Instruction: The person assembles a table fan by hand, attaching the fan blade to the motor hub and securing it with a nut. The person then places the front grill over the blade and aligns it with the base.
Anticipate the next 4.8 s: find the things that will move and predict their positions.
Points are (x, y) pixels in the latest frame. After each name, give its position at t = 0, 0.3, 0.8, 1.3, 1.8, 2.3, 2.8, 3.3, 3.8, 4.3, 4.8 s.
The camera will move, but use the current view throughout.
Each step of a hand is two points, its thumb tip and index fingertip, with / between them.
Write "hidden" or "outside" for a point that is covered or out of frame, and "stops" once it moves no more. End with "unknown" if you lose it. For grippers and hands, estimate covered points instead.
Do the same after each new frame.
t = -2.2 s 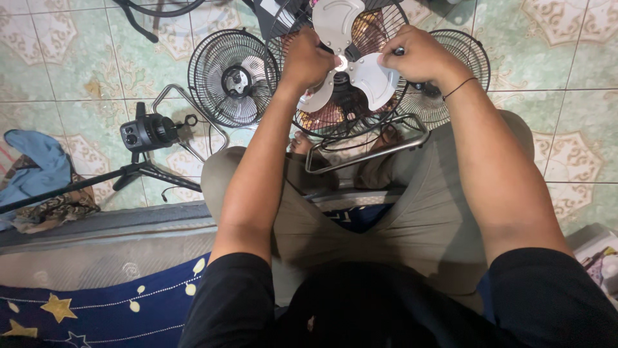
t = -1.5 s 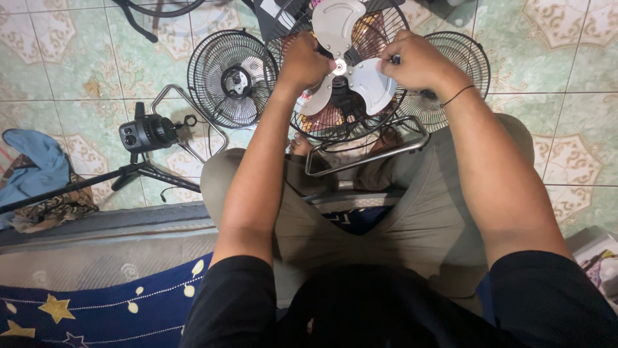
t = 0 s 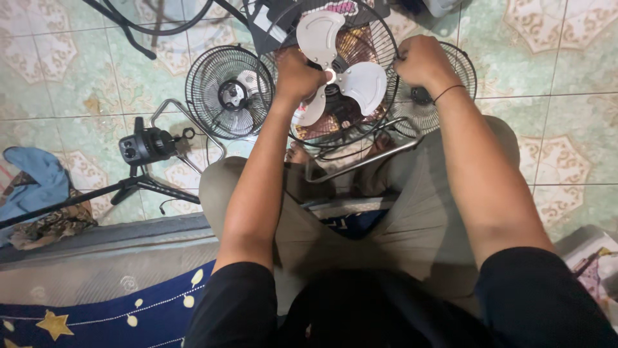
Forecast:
white three-blade fan propeller: (329, 76) (330, 82) (330, 78) (332, 81) (332, 82) (332, 82) (337, 78) (336, 78) (337, 82) (341, 80) (343, 79)
black folding hex key tool: hidden hidden (393, 69) hidden hidden hidden (422, 80) (389, 128) (378, 130) (369, 133) (367, 125)
left hand: (329, 75)/(317, 62) (330, 81)/(323, 71) (327, 82)/(322, 70) (327, 83)/(325, 75) (327, 83)/(324, 75) (327, 85)/(325, 76) (335, 78)/(329, 73) (338, 77)/(332, 69) (338, 81)/(327, 71) (343, 79)/(336, 72) (344, 78)/(337, 69)
right hand: (396, 62)/(399, 54) (397, 58)/(396, 48) (378, 74)/(388, 67) (384, 77)/(395, 73) (385, 82)/(395, 81) (389, 85)/(396, 80) (401, 77)/(407, 67) (396, 103)/(382, 106) (384, 110)/(375, 112) (379, 108)/(371, 112) (359, 124)/(365, 115)

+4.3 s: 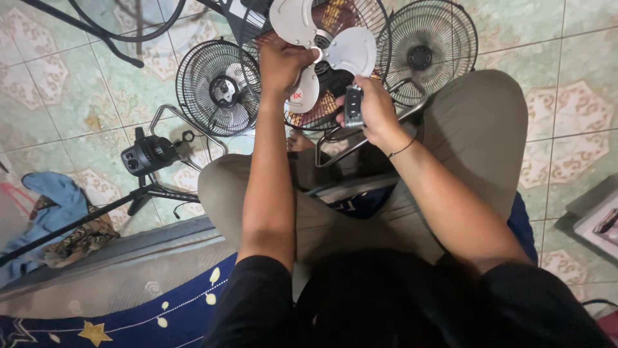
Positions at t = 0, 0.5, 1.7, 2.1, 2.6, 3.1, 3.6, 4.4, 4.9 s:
black folding hex key tool: (353, 106) (350, 99) (349, 78) (334, 85) stops
left hand: (317, 53)/(309, 46) (318, 51)/(309, 43) (320, 47)/(322, 50) (306, 49)/(288, 56) (317, 52)/(303, 71) (316, 52)/(307, 57) stops
right hand: (360, 79)/(353, 83) (341, 99)/(347, 88) (338, 90)/(344, 77) (337, 99)/(342, 73) (339, 100)/(348, 76) (345, 102)/(352, 79) (341, 103)/(348, 78) (341, 102)/(344, 75) (339, 101)/(344, 76)

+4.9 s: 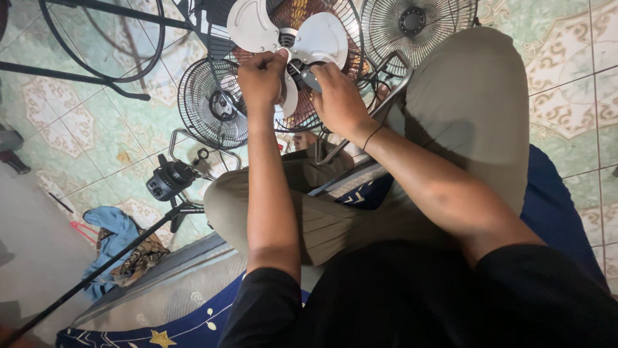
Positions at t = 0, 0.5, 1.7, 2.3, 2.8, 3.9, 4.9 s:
black folding hex key tool: (310, 79) (310, 77) (310, 76) (314, 80) (313, 76) (312, 79) (327, 84)
right hand: (317, 96)/(314, 69) (314, 92)/(313, 68) (312, 77)/(318, 72) (312, 91)/(320, 68) (308, 78)/(315, 61) (309, 84)/(320, 68) (313, 86)/(326, 76)

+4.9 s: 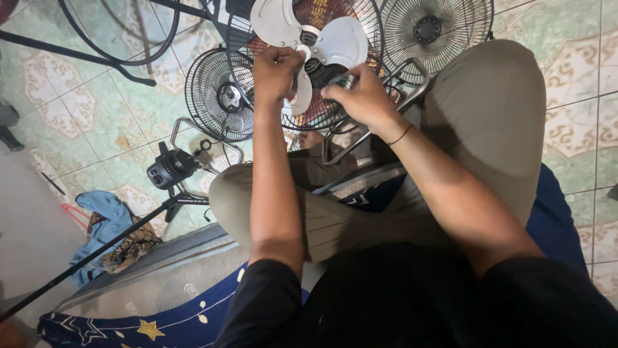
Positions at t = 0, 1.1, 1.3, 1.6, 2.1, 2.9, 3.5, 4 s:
black folding hex key tool: (343, 84) (332, 81) (333, 79) (333, 77) (335, 73) (335, 76) (339, 80) (339, 83)
left hand: (302, 53)/(296, 58) (303, 53)/(300, 59) (303, 54)/(299, 60) (305, 55)/(300, 59) (305, 54)/(301, 59) (306, 54)/(302, 63) (300, 57)/(301, 69) (294, 64)/(293, 59)
right hand: (329, 85)/(342, 76) (326, 88)/(339, 69) (327, 86)/(339, 69) (328, 82)/(340, 65) (329, 77)/(340, 64) (332, 80)/(341, 66) (336, 95)/(339, 65) (340, 97)/(346, 68)

